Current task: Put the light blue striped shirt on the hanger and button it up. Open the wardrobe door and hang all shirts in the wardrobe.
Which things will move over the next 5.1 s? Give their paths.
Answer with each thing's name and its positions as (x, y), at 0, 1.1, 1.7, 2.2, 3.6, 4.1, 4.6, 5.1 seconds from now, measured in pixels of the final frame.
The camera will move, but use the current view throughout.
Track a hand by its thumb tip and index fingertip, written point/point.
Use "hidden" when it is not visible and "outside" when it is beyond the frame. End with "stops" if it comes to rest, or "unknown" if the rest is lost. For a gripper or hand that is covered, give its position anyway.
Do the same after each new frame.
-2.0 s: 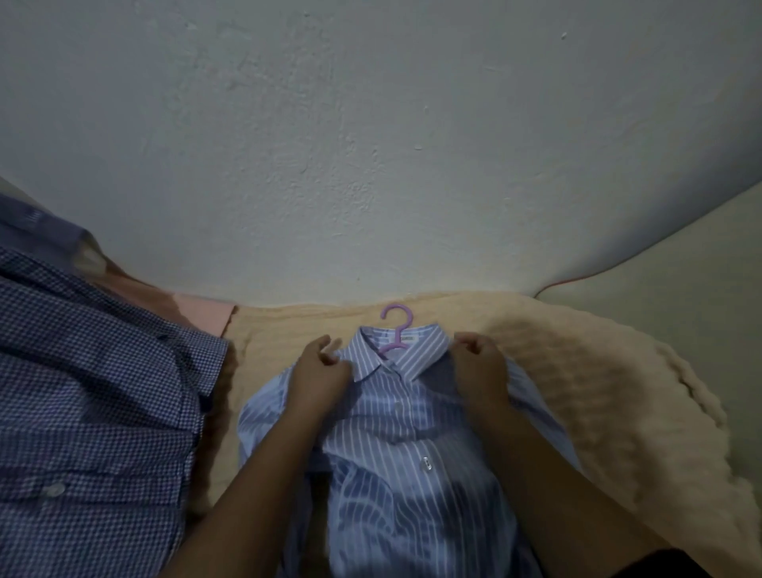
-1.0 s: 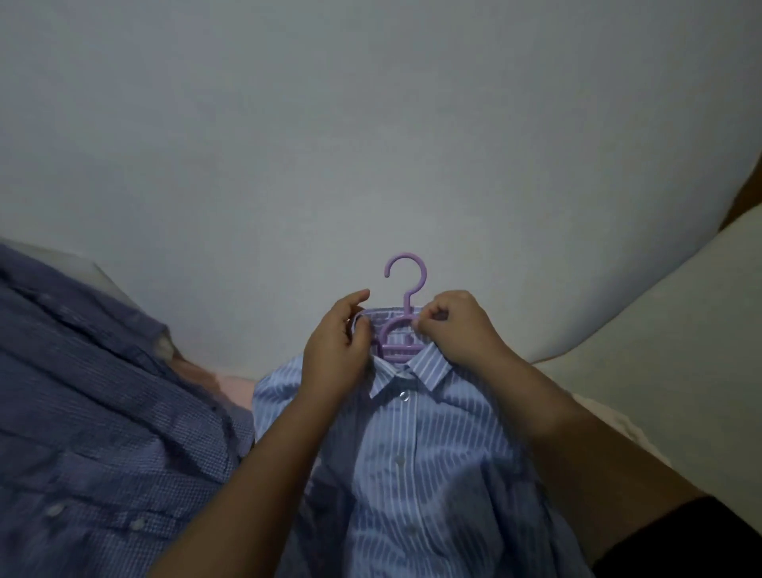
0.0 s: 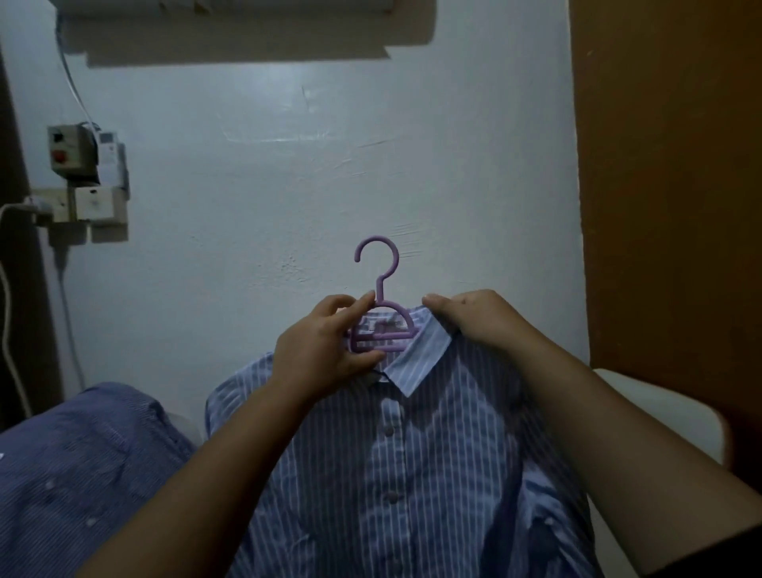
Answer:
light blue striped shirt on purple hanger: (399, 477) (374, 471) (373, 491) (343, 482) (73, 471) (43, 522) outside outside
left hand: (383, 348)/(372, 285) (316, 304)/(292, 243) (357, 326)/(340, 261) (222, 321)/(225, 345) outside (25, 449)/(7, 426) (221, 428)/(204, 395) (438, 421)/(414, 378)
right hand: (421, 298)/(436, 326) (510, 307)/(511, 303) (359, 324)/(365, 271) (359, 315)/(356, 261) (126, 393)/(166, 362) (95, 446)/(129, 418) (259, 424)/(283, 395) (476, 416)/(493, 381)

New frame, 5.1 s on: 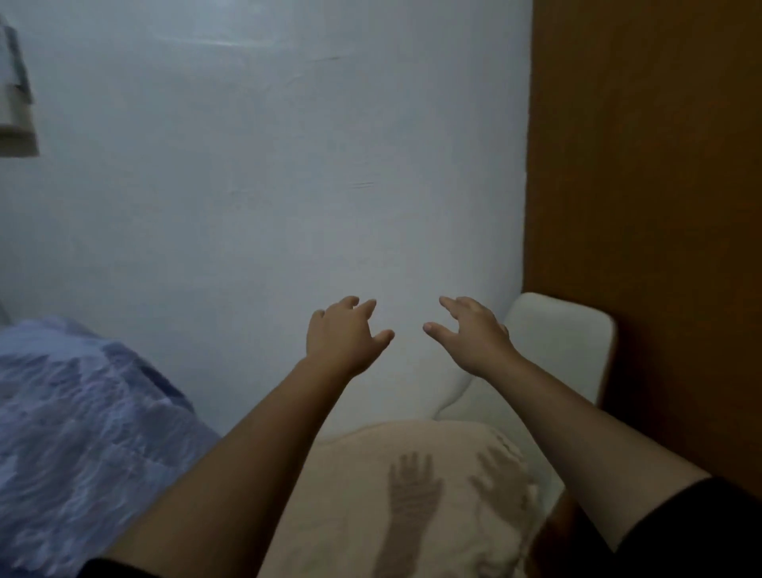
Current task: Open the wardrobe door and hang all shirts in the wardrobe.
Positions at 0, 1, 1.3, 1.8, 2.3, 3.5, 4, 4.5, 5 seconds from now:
left hand: (392, 325)/(371, 291) outside outside outside outside outside outside outside outside
right hand: (425, 318)/(440, 292) outside outside outside outside outside outside outside outside

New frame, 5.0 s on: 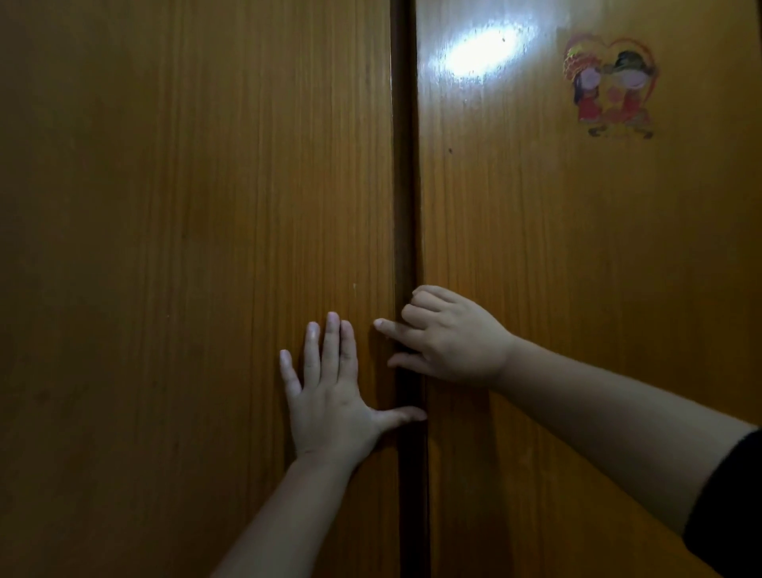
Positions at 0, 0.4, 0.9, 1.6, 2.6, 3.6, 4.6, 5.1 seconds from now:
wooden wardrobe door with sticker: (589, 292) (630, 309) outside hidden hidden hidden hidden hidden
left hand: (422, 397)/(344, 329) (460, 427)/(389, 321) (625, 528)/(505, 327) unknown
right hand: (389, 355)/(376, 312) (419, 343)/(410, 311) (560, 354)/(523, 303) unknown

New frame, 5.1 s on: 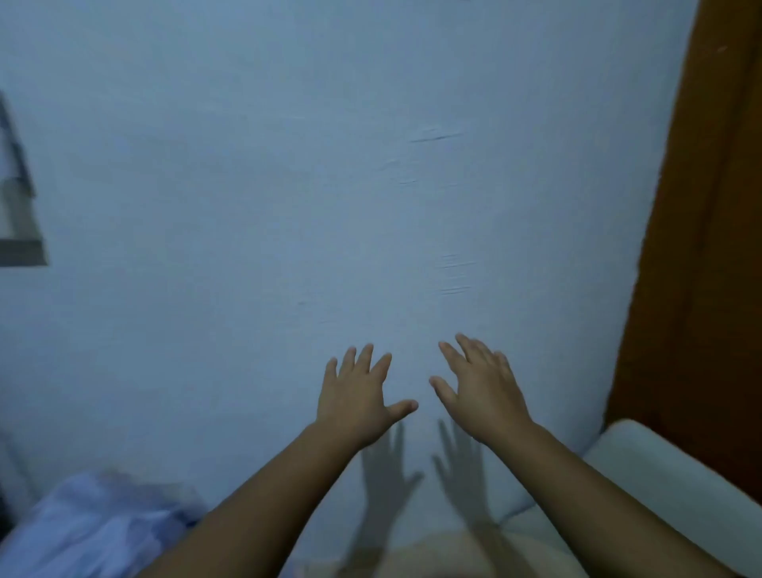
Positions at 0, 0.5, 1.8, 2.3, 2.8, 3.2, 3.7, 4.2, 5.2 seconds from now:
light blue striped shirt on purple hanger: (95, 530) (95, 530) outside outside outside outside outside outside outside
left hand: (417, 395)/(388, 344) (70, 552)/(9, 492) outside outside outside outside outside outside (14, 373)/outside
right hand: (433, 370)/(442, 332) (120, 497)/(133, 443) outside outside outside outside outside outside (4, 370)/(29, 259)

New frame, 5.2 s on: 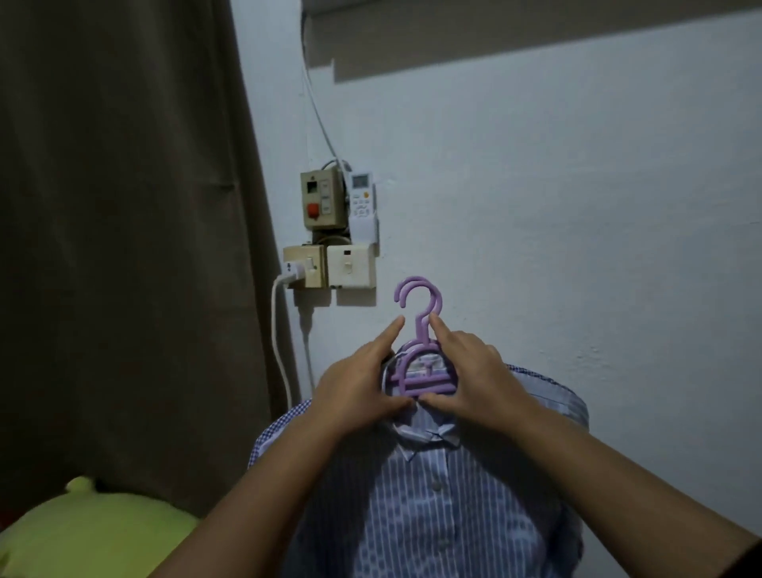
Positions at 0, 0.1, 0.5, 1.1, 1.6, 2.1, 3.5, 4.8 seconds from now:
light blue striped shirt on purple hanger: (429, 507) (457, 489) (679, 518) hidden hidden hidden hidden hidden
dark blue checked shirt on purple hanger: (274, 435) (309, 414) (453, 383) outside outside hidden hidden hidden
left hand: (421, 396)/(403, 308) (447, 389)/(434, 305) (618, 369)/(629, 293) outside unknown
right hand: (413, 392)/(429, 308) (443, 386)/(458, 301) (758, 420)/(756, 341) unknown

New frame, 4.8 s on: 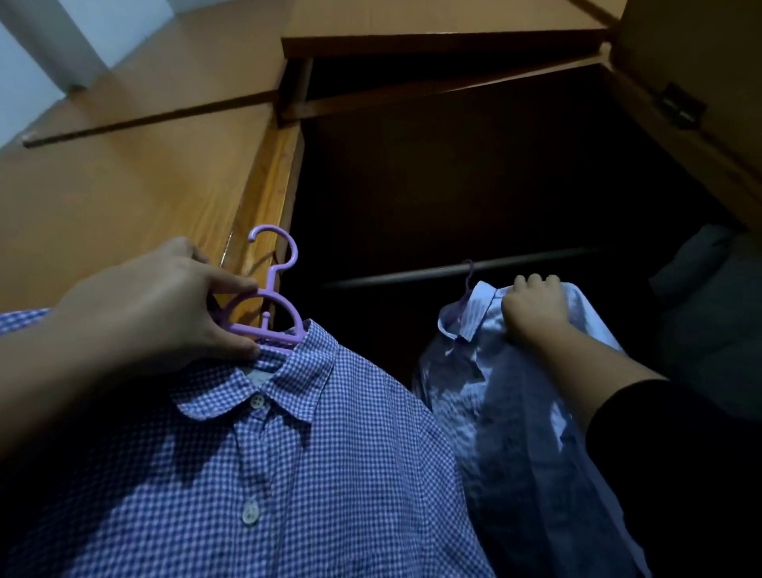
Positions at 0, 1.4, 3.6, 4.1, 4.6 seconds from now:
light blue striped shirt on purple hanger: (524, 435) (660, 392) stops
dark blue checked shirt on purple hanger: (268, 489) (384, 556) (505, 451) (536, 468) (579, 492)
left hand: (264, 356)/(261, 285) (360, 350)/(335, 273) unknown
right hand: (513, 312)/(513, 297) (467, 433)/(476, 334) (532, 340)/(548, 293) unknown

